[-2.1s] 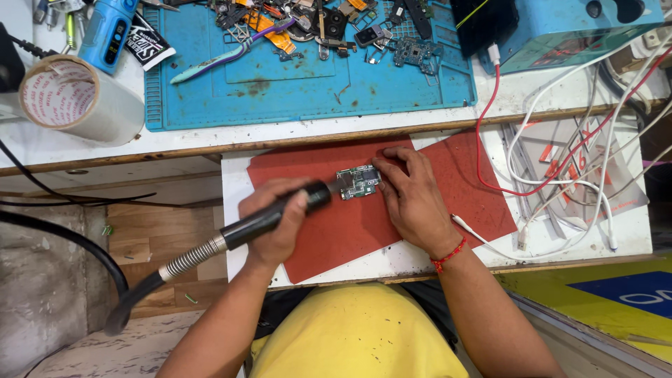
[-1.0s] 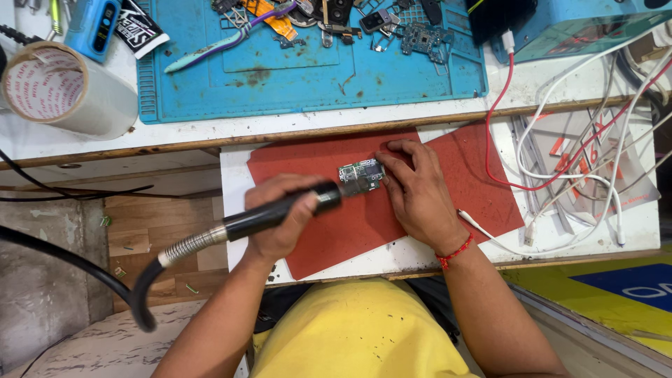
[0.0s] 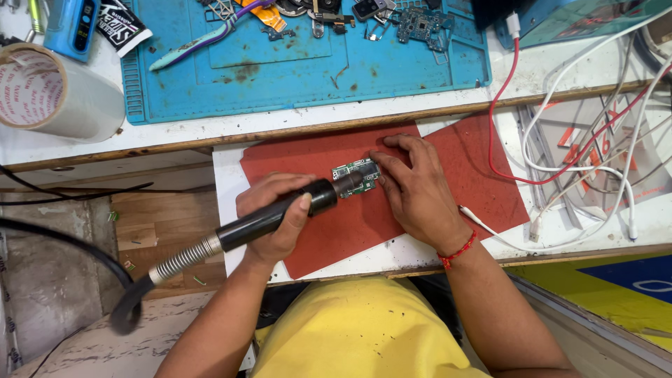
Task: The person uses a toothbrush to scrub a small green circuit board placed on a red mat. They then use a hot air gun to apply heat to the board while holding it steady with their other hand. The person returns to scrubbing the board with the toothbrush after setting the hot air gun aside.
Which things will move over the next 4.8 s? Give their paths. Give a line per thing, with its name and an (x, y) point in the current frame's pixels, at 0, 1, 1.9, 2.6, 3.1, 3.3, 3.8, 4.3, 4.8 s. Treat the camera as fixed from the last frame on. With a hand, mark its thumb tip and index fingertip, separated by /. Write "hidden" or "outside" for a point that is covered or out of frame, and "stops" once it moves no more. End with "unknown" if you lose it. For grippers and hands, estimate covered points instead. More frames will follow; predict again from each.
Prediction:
black hot air gun: (269, 217) (259, 214) (252, 223) (255, 225) (256, 224) (259, 226) (259, 223) (260, 215) (262, 220)
left hand: (303, 191)/(303, 175) (292, 182)/(295, 170) (285, 202)/(292, 193) (283, 198)/(292, 187) (287, 196)/(293, 184) (290, 197)/(295, 185) (294, 199)/(294, 184) (295, 194)/(295, 179) (306, 204)/(306, 188)
right hand: (382, 178)/(373, 152) (376, 189)/(375, 142) (374, 189)/(371, 152) (376, 190)/(370, 153) (378, 192)/(370, 152) (377, 192)/(370, 153) (391, 180)/(384, 146) (382, 183)/(373, 154) (381, 185)/(371, 157)

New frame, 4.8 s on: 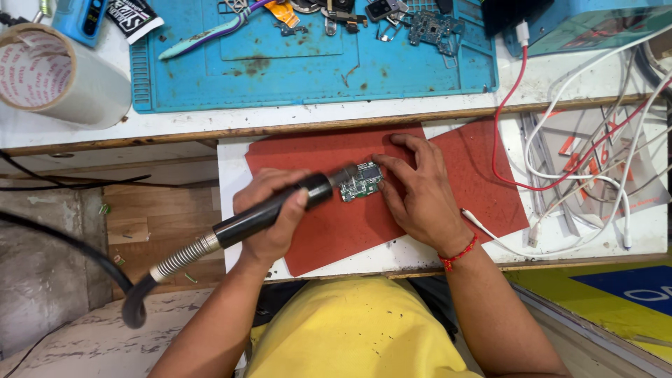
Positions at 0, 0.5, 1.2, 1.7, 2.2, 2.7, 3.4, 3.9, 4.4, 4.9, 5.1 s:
black hot air gun: (265, 214) (265, 216) (261, 216) (259, 219) (257, 222) (250, 211) (259, 211) (261, 215) (264, 227) (259, 220) (261, 222)
small green circuit board: (359, 181) (358, 178) (366, 168) (366, 165) (366, 165) (366, 166) (355, 171) (352, 173) (351, 173) (356, 171) (357, 171)
left hand: (310, 199)/(310, 183) (309, 197)/(309, 181) (294, 191)/(294, 175) (290, 190)/(293, 177) (292, 193)/(296, 179) (287, 190)/(292, 178) (304, 196)/(303, 180) (303, 194)/(302, 176) (301, 201)/(301, 184) stops
right hand: (384, 183)/(375, 154) (383, 182)/(376, 156) (373, 186)/(379, 147) (379, 185)/(377, 145) (389, 177)/(383, 138) (392, 172)/(388, 144) (381, 180)/(374, 150) (377, 184)/(373, 154) (378, 182)/(373, 155) (388, 173)/(375, 151) (386, 174)/(374, 150)

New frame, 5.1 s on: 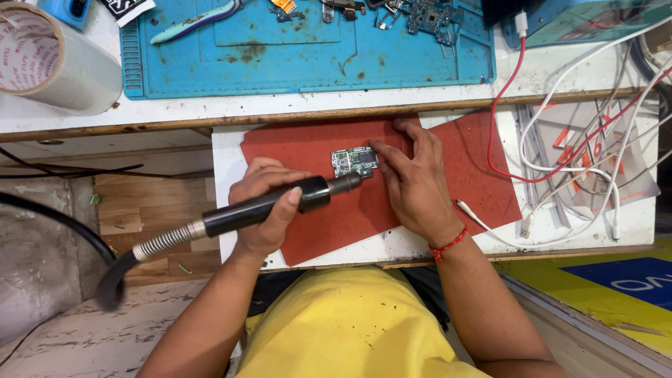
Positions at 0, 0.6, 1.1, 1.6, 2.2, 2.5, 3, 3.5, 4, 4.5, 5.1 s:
black hot air gun: (259, 210) (250, 198) (260, 202) (264, 205) (265, 208) (254, 197) (252, 198) (250, 193) (249, 195) (263, 203) (258, 193)
left hand: (295, 187)/(301, 173) (291, 182)/(297, 168) (303, 187)/(305, 172) (306, 188)/(307, 172) (301, 185)/(303, 171) (290, 178)/(292, 164) (290, 178)/(294, 164) (288, 169)/(291, 157) (287, 171)/(291, 159) (305, 182)/(306, 166) (298, 173)/(296, 157)
right hand: (384, 165)/(372, 141) (379, 169)/(372, 143) (378, 170)/(372, 142) (377, 170)/(373, 142) (379, 167)/(372, 140) (380, 167)/(373, 141) (385, 162)/(383, 130) (373, 173)/(378, 133) (376, 175)/(381, 131) (381, 171)/(378, 140) (379, 168)/(375, 139)

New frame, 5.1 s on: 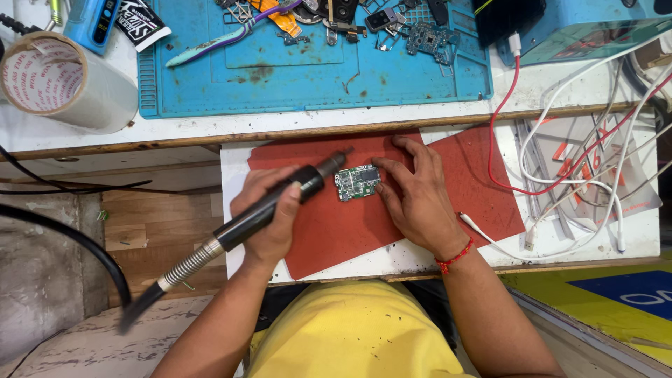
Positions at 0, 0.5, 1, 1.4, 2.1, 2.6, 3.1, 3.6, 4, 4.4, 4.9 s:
black hot air gun: (262, 212) (268, 213) (257, 210) (262, 211) (259, 218) (251, 212) (257, 218) (262, 223) (263, 220) (252, 213) (243, 228)
small green circuit board: (357, 182) (357, 183) (359, 175) (361, 172) (366, 169) (364, 172) (361, 174) stops
left hand: (302, 192)/(299, 177) (310, 201)/(308, 185) (293, 187)/(294, 173) (301, 195)/(302, 180) (294, 190)/(294, 177) (290, 192)/(295, 182) (298, 195)/(299, 180) (302, 198)/(301, 183) (303, 197)/(304, 185) (288, 190)/(290, 178) (284, 211)/(285, 191)

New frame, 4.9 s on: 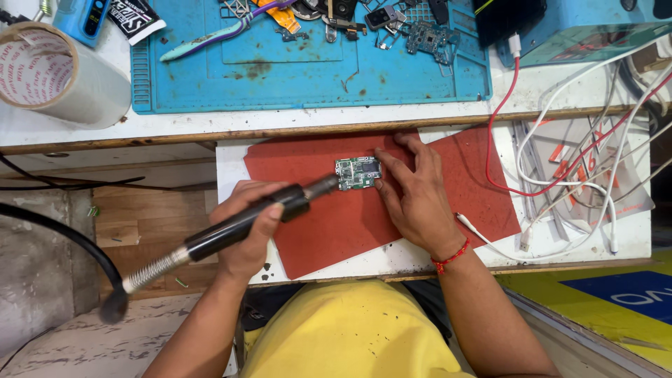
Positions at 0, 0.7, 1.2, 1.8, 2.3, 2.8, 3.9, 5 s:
left hand: (282, 208)/(284, 189) (280, 205)/(283, 192) (281, 201)/(281, 187) (288, 206)/(286, 189) (290, 209)/(288, 190) (284, 203)/(283, 186) (275, 194)/(275, 181) (288, 208)/(291, 194)

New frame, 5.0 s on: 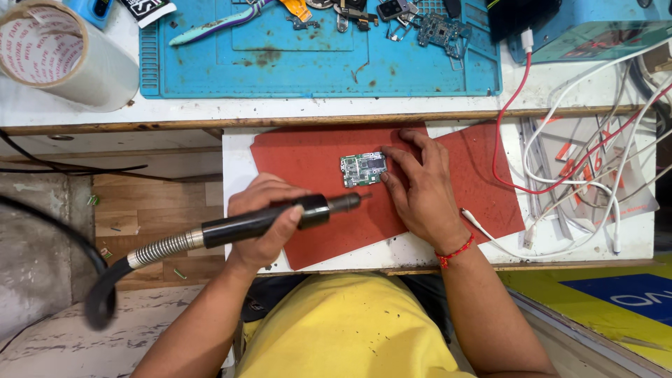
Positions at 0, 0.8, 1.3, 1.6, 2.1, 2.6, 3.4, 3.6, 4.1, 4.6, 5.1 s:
black hot air gun: (257, 223) (256, 216) (258, 216) (251, 208) (248, 208) (245, 209) (262, 219) (261, 216) (269, 212) (269, 209) (249, 207)
left hand: (297, 201)/(300, 188) (291, 191)/(290, 176) (294, 191)/(292, 177) (290, 190)/(291, 176) (287, 188)/(291, 176) (285, 189)/(288, 177) (305, 200)/(303, 181) (306, 193)/(302, 177) (310, 196)/(305, 177) (314, 198)/(306, 174) (295, 192)/(294, 175)
right hand: (385, 176)/(384, 149) (384, 176)/(383, 148) (384, 175)/(383, 148) (385, 175)/(384, 148) (384, 175)/(383, 148) (384, 176)/(383, 148) (381, 176)/(379, 149) (378, 181)/(374, 155) stops

